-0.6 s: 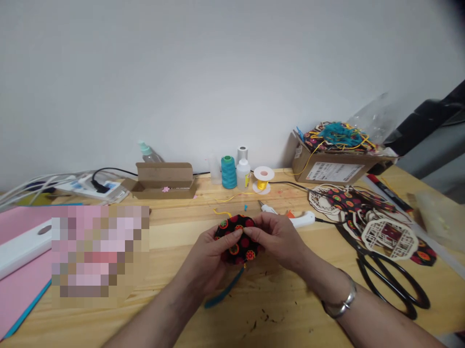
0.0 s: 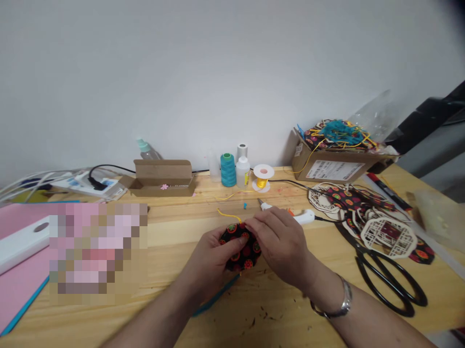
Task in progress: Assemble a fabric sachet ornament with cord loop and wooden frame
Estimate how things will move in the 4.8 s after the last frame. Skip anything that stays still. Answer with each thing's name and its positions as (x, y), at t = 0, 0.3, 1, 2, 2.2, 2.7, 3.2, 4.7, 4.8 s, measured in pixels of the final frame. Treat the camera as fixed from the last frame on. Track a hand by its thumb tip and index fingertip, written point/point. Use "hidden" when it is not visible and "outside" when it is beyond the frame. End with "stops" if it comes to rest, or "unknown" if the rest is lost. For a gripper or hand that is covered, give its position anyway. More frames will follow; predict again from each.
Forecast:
black patterned fabric sachet with yellow cord and teal tassel: (240, 247) (241, 249) (242, 249) (242, 250) (242, 249) (240, 246) (230, 230) (243, 254) (243, 252)
left hand: (250, 237)/(252, 232) (252, 241)/(253, 239) (251, 241)/(253, 240) (252, 241)/(252, 237) (252, 240)/(251, 240) (247, 236)/(249, 230) (234, 221)/(236, 212) (237, 228)/(243, 231) (238, 229)/(245, 227)
right hand: (253, 228)/(246, 224) (253, 231)/(246, 226) (253, 234)/(245, 226) (254, 231)/(248, 228) (253, 233)/(249, 231) (264, 211)/(260, 215) (243, 228)/(241, 225) (251, 234)/(251, 242) (252, 233)/(250, 240)

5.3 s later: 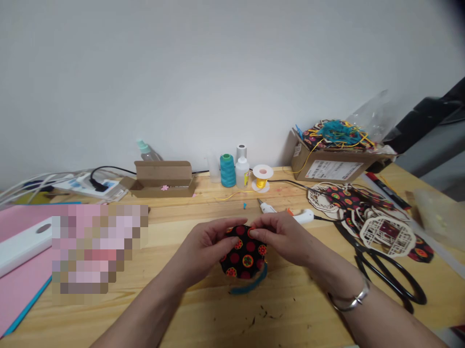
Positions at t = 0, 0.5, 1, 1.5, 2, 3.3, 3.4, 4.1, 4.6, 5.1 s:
black patterned fabric sachet with yellow cord and teal tassel: (243, 252) (242, 256) (243, 257) (236, 234) (240, 251) (234, 244) (235, 245) (236, 242) (237, 250) (237, 250)
left hand: (242, 240)/(248, 221) (242, 244)/(254, 230) (244, 245)/(254, 234) (232, 223)/(237, 215) (242, 234)/(245, 230) (229, 218)/(237, 221) (231, 219)/(239, 222) (239, 228)/(245, 223) (245, 234)/(246, 235) (243, 237)/(245, 246)
right hand: (251, 230)/(247, 236) (249, 236)/(243, 236) (249, 234)/(244, 235) (246, 225)/(244, 218) (250, 233)/(245, 236) (248, 228)/(247, 236) (248, 228)/(247, 237) (249, 225)/(247, 231) (252, 229)/(246, 229) (252, 232)/(247, 233)

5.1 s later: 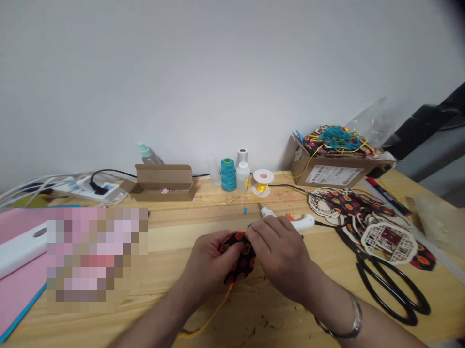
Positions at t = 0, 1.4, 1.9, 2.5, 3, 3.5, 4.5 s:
black patterned fabric sachet with yellow cord and teal tassel: (238, 257) (232, 250) (242, 263) stops
left hand: (244, 243)/(246, 253) (240, 233)/(244, 230) (250, 246)/(253, 248) (249, 248)/(251, 254) (250, 248)/(252, 253) stops
right hand: (253, 238)/(248, 239) (249, 280)/(247, 287) (252, 238)/(248, 236) (253, 241)/(250, 242) (253, 237)/(252, 240) (254, 237)/(250, 237) (256, 232)/(254, 234)

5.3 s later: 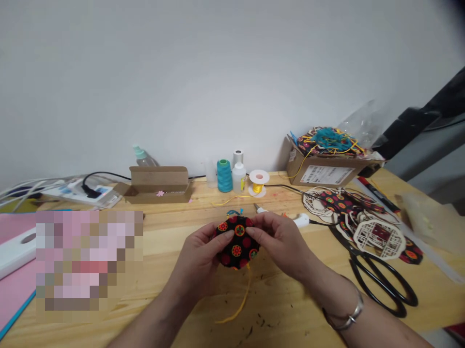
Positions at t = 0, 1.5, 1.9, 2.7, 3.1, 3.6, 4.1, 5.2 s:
black patterned fabric sachet with yellow cord and teal tassel: (237, 242) (243, 246) (243, 247) (238, 239) (238, 236) (244, 250) (247, 256) (238, 232)
left hand: (234, 231)/(237, 224) (243, 242)/(253, 243) (243, 243)/(252, 252) (235, 234)/(244, 229) (232, 232)/(241, 228) (240, 242)/(249, 239) (243, 247)/(251, 253) (201, 211)/(209, 217)
right hand: (246, 230)/(244, 227) (246, 236)/(244, 238) (247, 236)/(246, 242) (258, 232)/(254, 238) (224, 316)/(240, 311) (252, 226)/(245, 221) (251, 229)/(246, 231) (249, 224)/(249, 231)

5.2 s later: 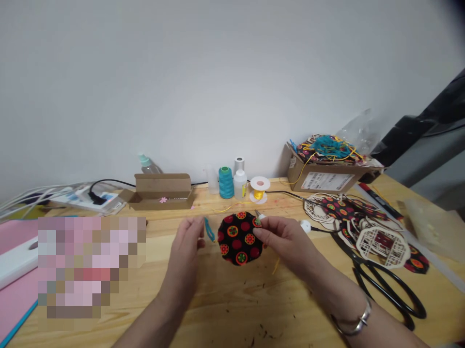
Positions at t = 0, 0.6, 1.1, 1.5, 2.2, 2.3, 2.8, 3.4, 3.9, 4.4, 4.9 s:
black patterned fabric sachet with yellow cord and teal tassel: (240, 239) (242, 256) (238, 241) (238, 245) (239, 245) (240, 244) (240, 245) (236, 258) (238, 260) (246, 265) (244, 266)
left hand: (204, 217)/(211, 223) (241, 250)/(246, 250) (234, 237)/(242, 231) (235, 236)/(239, 236) (226, 228)/(237, 225) (228, 230)/(237, 224) (225, 227)/(236, 226) (232, 242)/(241, 237) (236, 245)/(242, 241) (246, 253)/(248, 251) (248, 254)/(247, 251)
right hand: (251, 231)/(251, 237) (258, 233)/(255, 221) (246, 232)/(247, 238) (245, 236)/(249, 242) (247, 236)/(248, 242) (247, 235)/(250, 242) (247, 235)/(250, 242) (263, 219)/(260, 203) (260, 222)/(257, 233) (261, 235)/(253, 232) (260, 235)/(251, 231)

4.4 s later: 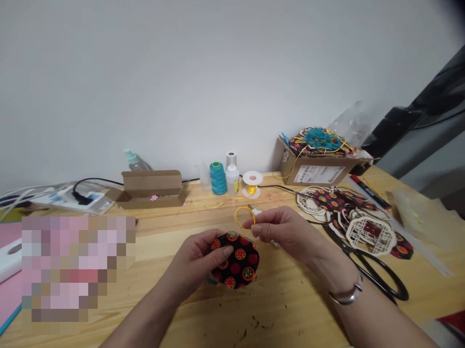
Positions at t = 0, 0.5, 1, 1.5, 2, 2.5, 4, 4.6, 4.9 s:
black patterned fabric sachet with yellow cord and teal tassel: (235, 260) (234, 261) (233, 259) (234, 260) (233, 260) (232, 262) (219, 259) (213, 255) (211, 251)
white hot glue gun: (272, 227) (272, 227) (272, 227) (272, 227) (272, 227) (272, 227) (272, 227) (265, 227) (293, 207)
left hand: (236, 248)/(238, 246) (238, 249)/(238, 246) (237, 247)/(237, 245) (237, 247)/(235, 247) (237, 246)/(235, 243) (237, 246)/(235, 244) (228, 237)/(221, 237) (221, 233)/(216, 233) (218, 229)/(213, 230)
right hand: (251, 230)/(243, 227) (249, 230)/(241, 226) (248, 232)/(242, 227) (242, 238)/(237, 240) (246, 219)/(244, 238) (242, 229)/(244, 228) (270, 210)/(258, 202) (279, 230)/(262, 219) (279, 222)/(274, 217)

